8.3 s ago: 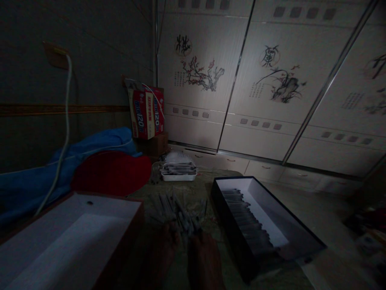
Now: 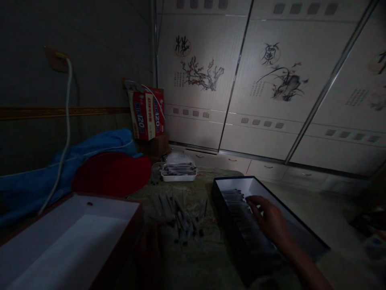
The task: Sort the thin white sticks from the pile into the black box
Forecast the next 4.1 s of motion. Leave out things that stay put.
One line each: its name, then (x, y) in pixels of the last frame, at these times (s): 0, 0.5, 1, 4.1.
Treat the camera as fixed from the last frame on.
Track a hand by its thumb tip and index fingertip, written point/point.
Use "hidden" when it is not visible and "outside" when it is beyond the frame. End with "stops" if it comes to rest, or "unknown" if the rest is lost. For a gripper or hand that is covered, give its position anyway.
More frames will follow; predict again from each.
right hand: (250, 205)/(244, 203) (188, 213)/(184, 212) (187, 212)/(186, 210) (193, 249)/(181, 239)

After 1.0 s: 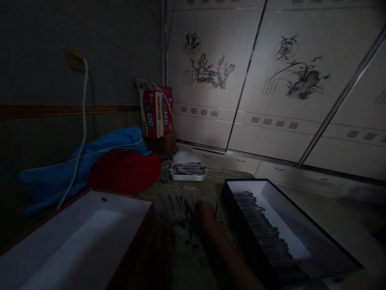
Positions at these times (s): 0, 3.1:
right hand: (198, 212)/(196, 210) (205, 251)/(193, 240)

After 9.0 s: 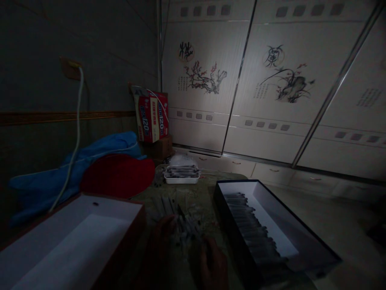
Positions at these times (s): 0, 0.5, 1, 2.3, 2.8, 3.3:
thin white stick: (197, 236) (191, 239) (192, 238) (187, 241) (187, 241) (183, 239)
left hand: (174, 220)/(176, 217) (175, 227)/(176, 221) (175, 222)/(176, 217) (168, 217)/(168, 212) (168, 216)/(168, 211) unknown
right hand: (203, 247)/(202, 239) (196, 249)/(194, 245) (197, 248)/(193, 250) (194, 251)/(192, 251) (194, 251)/(191, 253) (189, 250)/(188, 257)

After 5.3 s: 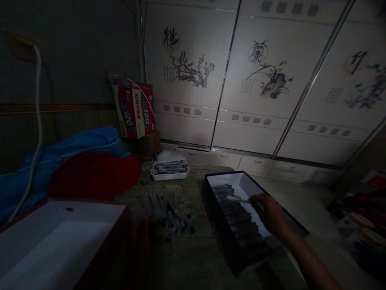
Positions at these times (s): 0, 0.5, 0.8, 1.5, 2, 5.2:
left hand: (151, 216)/(149, 210) (147, 214)/(151, 215) (146, 216)/(152, 216) (138, 219)/(145, 218) (142, 218)/(149, 217) unknown
right hand: (253, 203)/(248, 203) (246, 209)/(237, 210) (240, 201)/(234, 196) (178, 214)/(174, 210) (179, 206)/(175, 207) (192, 236)/(183, 235)

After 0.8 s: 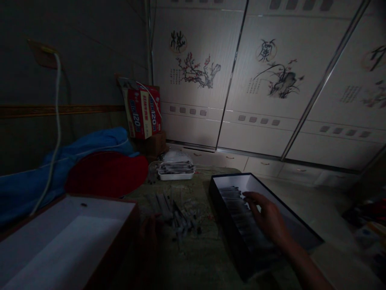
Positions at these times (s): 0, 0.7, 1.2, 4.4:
left hand: (154, 215)/(159, 215) (146, 217)/(153, 216) (150, 216)/(156, 216) unknown
right hand: (248, 203)/(241, 198) (185, 214)/(180, 209) (185, 206)/(181, 207) (198, 236)/(189, 235)

